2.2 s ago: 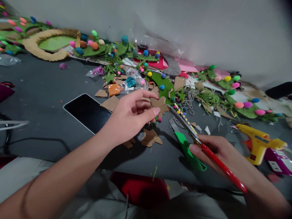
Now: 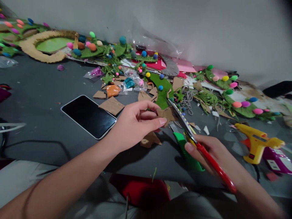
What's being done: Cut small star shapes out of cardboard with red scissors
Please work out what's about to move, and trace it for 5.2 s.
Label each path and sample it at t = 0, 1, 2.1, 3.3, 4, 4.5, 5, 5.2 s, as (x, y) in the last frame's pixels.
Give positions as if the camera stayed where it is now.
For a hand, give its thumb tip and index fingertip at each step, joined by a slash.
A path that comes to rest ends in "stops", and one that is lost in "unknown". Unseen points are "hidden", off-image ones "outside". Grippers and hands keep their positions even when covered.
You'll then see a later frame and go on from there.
red and yellow handled scissors: (196, 142) (203, 139) (202, 142) (209, 132) (211, 116) (216, 112) (206, 122) (198, 134)
small brown cardboard star: (167, 116) (161, 111) (160, 113) (157, 107) (174, 134) (168, 129) (162, 118) (159, 115)
left hand: (173, 121)/(159, 116) (164, 115)/(160, 106) (161, 116)/(159, 110) (156, 110)/(156, 100) (177, 137)/(177, 128) (172, 129)/(174, 121) (167, 121)/(163, 113) (163, 116)/(160, 106)
right hand: (179, 147)/(198, 156) (190, 148)/(203, 152) (191, 151)/(205, 153) (191, 137)/(209, 150) (177, 134)/(193, 135) (184, 122)/(196, 126) (190, 125)/(205, 137) (183, 137)/(206, 143)

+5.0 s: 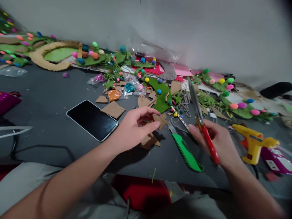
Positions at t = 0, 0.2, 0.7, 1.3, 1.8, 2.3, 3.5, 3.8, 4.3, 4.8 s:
red and yellow handled scissors: (202, 123) (195, 135) (191, 137) (191, 138) (191, 139) (191, 139) (190, 142) (189, 142) (189, 141) (196, 139)
small brown cardboard star: (161, 120) (157, 117) (153, 114) (153, 115) (154, 115) (154, 115) (159, 118) (161, 121) (160, 122) (157, 115)
left hand: (164, 123)/(161, 115) (161, 119)/(158, 110) (158, 116)/(152, 109) (156, 117)/(151, 111) (156, 116)/(152, 110) (156, 117)/(152, 111) (164, 123)/(157, 113) (165, 126)/(156, 115) (164, 124)/(156, 117) (160, 119)/(153, 109)
right hand: (187, 127)/(202, 138) (181, 138)/(203, 143) (180, 144)/(200, 148) (181, 143)/(197, 147) (181, 146)/(197, 149) (186, 144)/(200, 150) (177, 142)/(194, 150) (176, 142)/(191, 151) (178, 143)/(195, 152) (183, 140)/(200, 147)

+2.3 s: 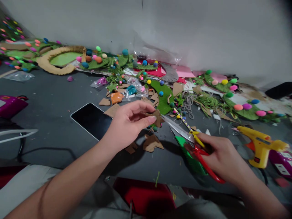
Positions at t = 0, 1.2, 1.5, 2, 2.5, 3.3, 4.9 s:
small brown cardboard star: (156, 117) (162, 121) (164, 123) (164, 124) (159, 118) (160, 121) (158, 119)
left hand: (159, 119)/(155, 113) (168, 125)/(160, 116) (168, 129)/(159, 118) (167, 127)/(159, 119) (163, 122)/(156, 111) (165, 125)/(158, 116) (163, 122)/(159, 111)
right hand: (190, 147)/(204, 153) (180, 145)/(198, 152) (180, 145)/(195, 154) (181, 146)/(200, 155) (187, 143)/(205, 149) (184, 146)/(204, 153) (183, 148)/(203, 153)

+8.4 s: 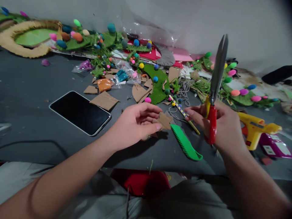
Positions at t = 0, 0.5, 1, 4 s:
red and yellow handled scissors: (213, 105) (201, 117) (204, 114) (202, 117)
small brown cardboard star: (163, 122) (155, 116) (149, 107) (155, 111)
left hand: (167, 127)/(162, 114) (159, 115)/(156, 104) (156, 114)/(154, 101) (157, 124)/(167, 109)
right hand: (186, 112)/(194, 114) (188, 122)/(206, 125) (205, 124)/(214, 121) (188, 120)/(196, 137)

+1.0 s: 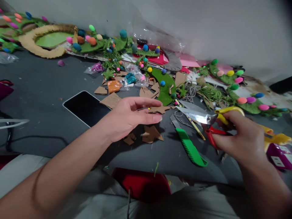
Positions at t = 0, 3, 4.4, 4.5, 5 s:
red and yellow handled scissors: (211, 120) (210, 123) (206, 126) (206, 126) (202, 132)
small brown cardboard star: (159, 110) (165, 115) (159, 111) (157, 110) (158, 108)
left hand: (166, 117)/(163, 105) (166, 127)/(177, 113) (163, 116)/(157, 106) (163, 116)/(158, 107) (164, 113)/(158, 105)
right hand: (211, 130)/(221, 128) (196, 125)/(203, 143) (190, 128)/(207, 141) (190, 128)/(207, 141) (187, 137)/(206, 142)

